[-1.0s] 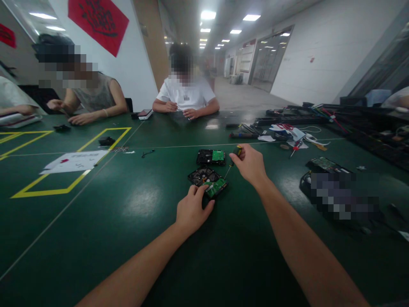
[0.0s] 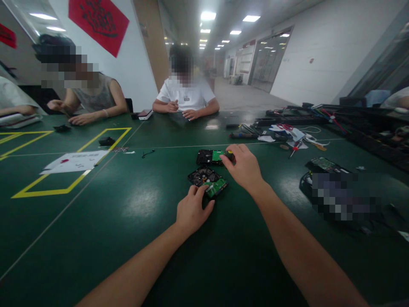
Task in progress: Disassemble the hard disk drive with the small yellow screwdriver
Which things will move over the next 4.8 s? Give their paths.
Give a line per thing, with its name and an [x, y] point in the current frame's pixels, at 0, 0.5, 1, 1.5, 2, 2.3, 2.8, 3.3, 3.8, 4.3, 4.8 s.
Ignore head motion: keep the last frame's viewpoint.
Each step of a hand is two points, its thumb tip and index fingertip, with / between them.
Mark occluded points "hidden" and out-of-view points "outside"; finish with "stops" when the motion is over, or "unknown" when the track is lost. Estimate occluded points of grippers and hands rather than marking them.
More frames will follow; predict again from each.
right hand: [224, 155]/[225, 152] [228, 154]/[225, 151] [226, 154]/[225, 156] [229, 148]/[225, 155] [227, 153]/[231, 158] [225, 156]/[222, 159] [226, 152]/[223, 157] [229, 148]/[226, 153] [233, 149]/[228, 151] [230, 151]/[225, 154] [230, 152]/[225, 156]

